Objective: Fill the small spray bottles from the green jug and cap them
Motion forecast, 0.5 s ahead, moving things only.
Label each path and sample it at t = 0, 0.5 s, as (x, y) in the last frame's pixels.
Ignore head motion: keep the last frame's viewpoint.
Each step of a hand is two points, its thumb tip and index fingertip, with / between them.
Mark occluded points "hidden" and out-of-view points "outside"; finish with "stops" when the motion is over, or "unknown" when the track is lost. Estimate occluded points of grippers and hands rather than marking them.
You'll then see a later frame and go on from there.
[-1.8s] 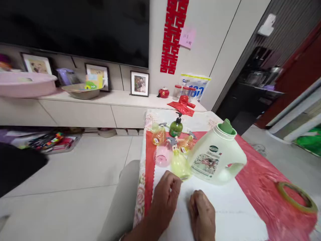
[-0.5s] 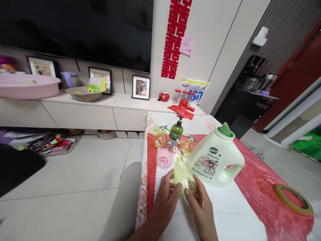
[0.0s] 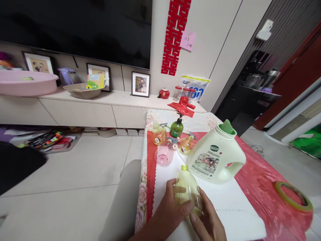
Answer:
left hand: (192, 203)/(182, 182) (191, 215)/(182, 176)
right hand: (195, 209)/(198, 189) (220, 216)/(216, 198)

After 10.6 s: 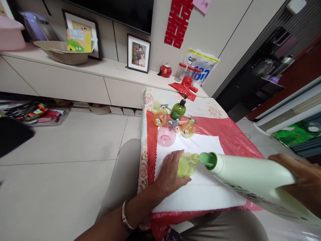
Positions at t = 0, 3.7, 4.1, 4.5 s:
pale green detergent jug: hidden (255, 181) (261, 156) (248, 143)

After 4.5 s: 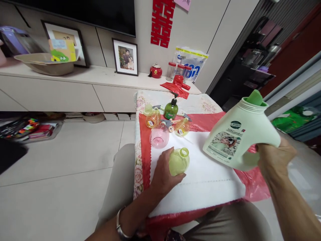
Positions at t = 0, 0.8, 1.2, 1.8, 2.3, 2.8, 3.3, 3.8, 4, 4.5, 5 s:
pale green detergent jug: (240, 135) (227, 134) (230, 135) stops
grey spray head with peach nozzle: (167, 125) (167, 125) (167, 125) (167, 125) (169, 123) (210, 99) (216, 126) (207, 154) (201, 155) (193, 150) (193, 154)
left hand: (181, 173)/(173, 149) (180, 175)/(173, 149) (182, 178)/(173, 152) (180, 177)/(174, 153) (177, 174)/(172, 152) (178, 174)/(173, 152) (179, 175)/(173, 152) (183, 170)/(180, 148) (189, 162)/(189, 147) (188, 158)/(186, 150) (182, 160)/(180, 151)
right hand: (257, 140)/(260, 138) (238, 141)/(242, 137) (231, 163)/(237, 156) (182, 132)/(181, 135) (173, 131)/(173, 132) (201, 127)/(199, 131) (195, 147)/(193, 149) (191, 158)/(188, 155) (192, 161)/(184, 152) (186, 161)/(186, 151) (201, 159)/(195, 154)

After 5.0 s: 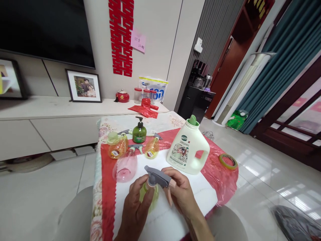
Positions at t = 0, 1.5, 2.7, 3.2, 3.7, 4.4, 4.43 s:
grey spray head with peach nozzle: (159, 177) (155, 178) (153, 182) (152, 181) (151, 180) stops
left hand: (151, 188)/(149, 177) (154, 193)/(154, 177) (154, 193)/(151, 177) (151, 192)/(151, 177) (152, 192)/(153, 178) (153, 193)/(156, 179) (153, 194)/(156, 179)
right hand: (165, 182)/(160, 177) (155, 178)/(151, 184) (154, 187)/(152, 181) (152, 186)/(152, 179) (149, 187)/(149, 185) (150, 188)/(146, 179) (150, 187)/(146, 179)

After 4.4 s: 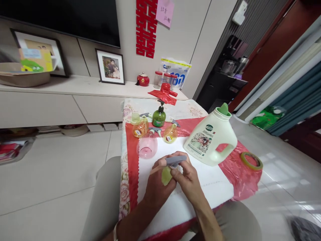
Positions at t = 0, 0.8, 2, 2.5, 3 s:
grey spray head with peach nozzle: (174, 161) (174, 158) (176, 156) (176, 156) (180, 156)
left hand: (173, 174)/(176, 161) (173, 175)/(169, 158) stops
right hand: (172, 168)/(168, 160) (172, 166)/(167, 158) (171, 166)/(168, 157) (172, 166)/(169, 156) (175, 165)/(173, 155)

